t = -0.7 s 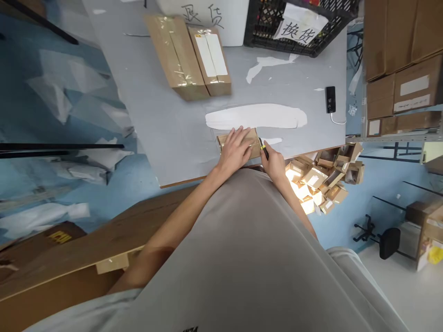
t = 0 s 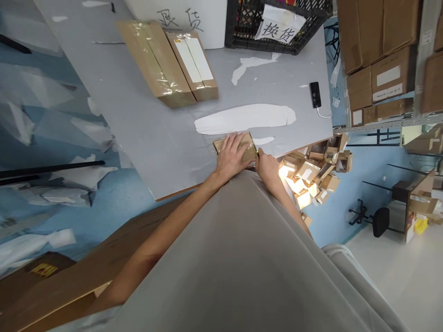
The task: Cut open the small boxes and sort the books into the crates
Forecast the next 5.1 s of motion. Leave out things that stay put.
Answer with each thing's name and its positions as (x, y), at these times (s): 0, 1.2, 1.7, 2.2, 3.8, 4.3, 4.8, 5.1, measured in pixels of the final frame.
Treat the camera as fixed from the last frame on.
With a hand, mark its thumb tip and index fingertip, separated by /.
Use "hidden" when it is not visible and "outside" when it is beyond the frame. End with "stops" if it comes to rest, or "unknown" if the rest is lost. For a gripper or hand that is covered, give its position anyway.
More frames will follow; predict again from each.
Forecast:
small taped cardboard box: (235, 149) (231, 147) (234, 144) (234, 142) (215, 146) (244, 142) stops
yellow and black utility knife: (257, 153) (260, 148) (236, 146) (229, 145) (250, 141) (270, 134) (254, 151) (240, 154)
left hand: (254, 158)/(253, 146) (211, 160)/(206, 148) (221, 154)/(215, 144) (221, 153)/(214, 142) (194, 151)/(188, 149) (228, 148)/(227, 143) (229, 140)/(228, 136) (229, 141)/(229, 137)
right hand: (258, 156)/(258, 151) (254, 139)/(254, 147) (238, 147)/(233, 144) (230, 148)/(224, 148) (231, 141)/(238, 142) (253, 130)/(260, 134) (253, 154)/(253, 151) (240, 158)/(239, 160)

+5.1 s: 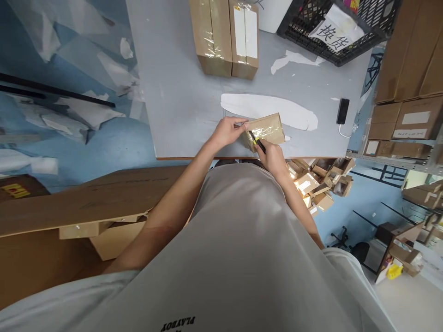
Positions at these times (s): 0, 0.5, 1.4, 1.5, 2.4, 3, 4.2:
small taped cardboard box: (265, 132) (266, 134) (264, 134) (263, 134) (263, 135) (264, 143) (264, 143)
yellow and black utility knife: (258, 142) (248, 144) hidden hidden (327, 133) (313, 154) (351, 153)
left hand: (251, 126)/(251, 123) (252, 125)/(252, 123) (245, 130)/(247, 122) (245, 126)/(247, 119) (276, 148)/(280, 137) (279, 146)/(281, 136) (276, 145)/(278, 132)

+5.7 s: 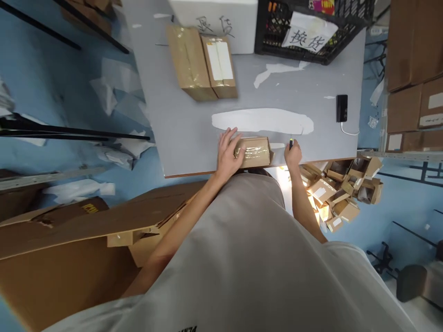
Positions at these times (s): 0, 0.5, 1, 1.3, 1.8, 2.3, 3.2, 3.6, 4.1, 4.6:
small taped cardboard box: (252, 152) (241, 152) (257, 146) (253, 147) (222, 142) (210, 138) (191, 136) (182, 135) (177, 143) (177, 143)
yellow and black utility knife: (291, 145) (281, 137) (276, 138) stops
white foam wrapping sheet: hidden hidden (248, 148) (256, 153) (234, 144) (231, 136) (229, 139) (230, 139) (233, 137) (230, 141)
left hand: (244, 147)/(244, 134) (227, 149)/(225, 139) unknown
right hand: (290, 146)/(294, 141) (275, 142)/(280, 138) (282, 145)/(284, 140) (285, 144)/(286, 141) unknown

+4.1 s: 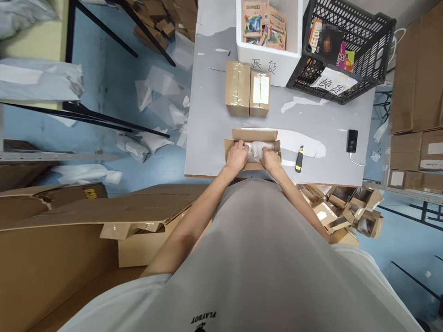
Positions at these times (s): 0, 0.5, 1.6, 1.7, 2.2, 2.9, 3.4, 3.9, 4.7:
green checkered book: hidden hidden hidden hidden (282, 136) (287, 144) (290, 135) (288, 157) (273, 137)
white foam wrapping sheet: (256, 150) (254, 154) (251, 157) (251, 155) (255, 133) (266, 135) (259, 126) (278, 184) (278, 184)
left hand: (246, 156)/(249, 151) (248, 160)/(251, 156) (246, 160)/(251, 157) (246, 158)/(251, 155) (213, 118)/(211, 123) (285, 155)/(277, 154) (279, 165)/(285, 149) (274, 160)/(273, 155) (257, 134)/(265, 130)
right hand: (262, 159)/(262, 153) (257, 160)/(254, 159) (262, 155)/(257, 155) (262, 156)/(258, 155) (293, 146)/(293, 149) (298, 153)/(296, 155) (274, 152)/(281, 142) (296, 157)/(290, 152) (277, 140)/(290, 113)

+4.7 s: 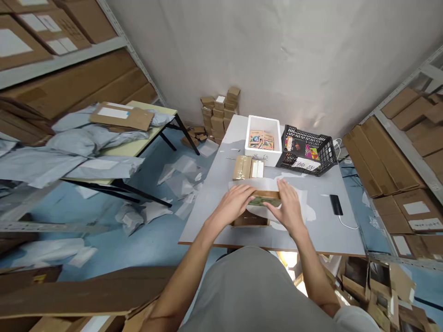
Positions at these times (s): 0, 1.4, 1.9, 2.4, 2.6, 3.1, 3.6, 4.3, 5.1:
green checkered book: (264, 197) (257, 177) (256, 192) (245, 193) (253, 189) (255, 204) (254, 200) (266, 193) (251, 185)
left hand: (253, 196)/(259, 193) (254, 194)/(252, 192) (245, 197)/(243, 187) (241, 192)/(243, 195) (255, 203)/(254, 195) (243, 197)/(249, 201) (245, 199)/(247, 202) (261, 207)/(259, 195) (254, 196)/(250, 187)
right hand: (268, 200)/(274, 182) (252, 198)/(258, 185) (263, 192)/(262, 192) (256, 196)/(261, 187) (247, 201)/(251, 191) (265, 201)/(262, 196) (265, 199)/(265, 196) (267, 194)/(265, 196) (250, 197)/(254, 190)

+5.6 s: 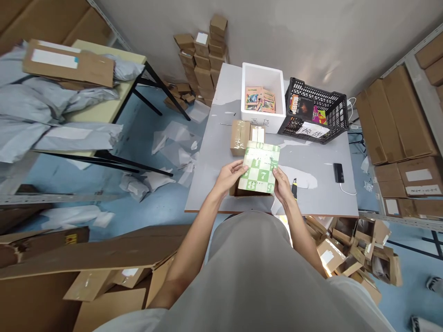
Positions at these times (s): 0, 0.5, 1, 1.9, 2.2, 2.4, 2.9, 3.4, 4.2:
green checkered book: (259, 168) (264, 176) (261, 175) (270, 173) (273, 172) (272, 180) (288, 165) (327, 89) (300, 102)
white foam wrapping sheet: (272, 196) (272, 196) (272, 196) (272, 196) (272, 196) (272, 196) (272, 196) (272, 196) (273, 170)
left hand: (248, 165)/(246, 160) (252, 175)/(243, 173) (247, 171)/(245, 172) (285, 185)/(281, 181) (276, 180)/(278, 173) (260, 183)/(258, 176) (278, 169)/(274, 161) (312, 96)/(310, 97) (260, 187)/(268, 174)
right hand: (273, 168)/(265, 165) (272, 179)/(273, 170) (276, 173)/(273, 165) unknown

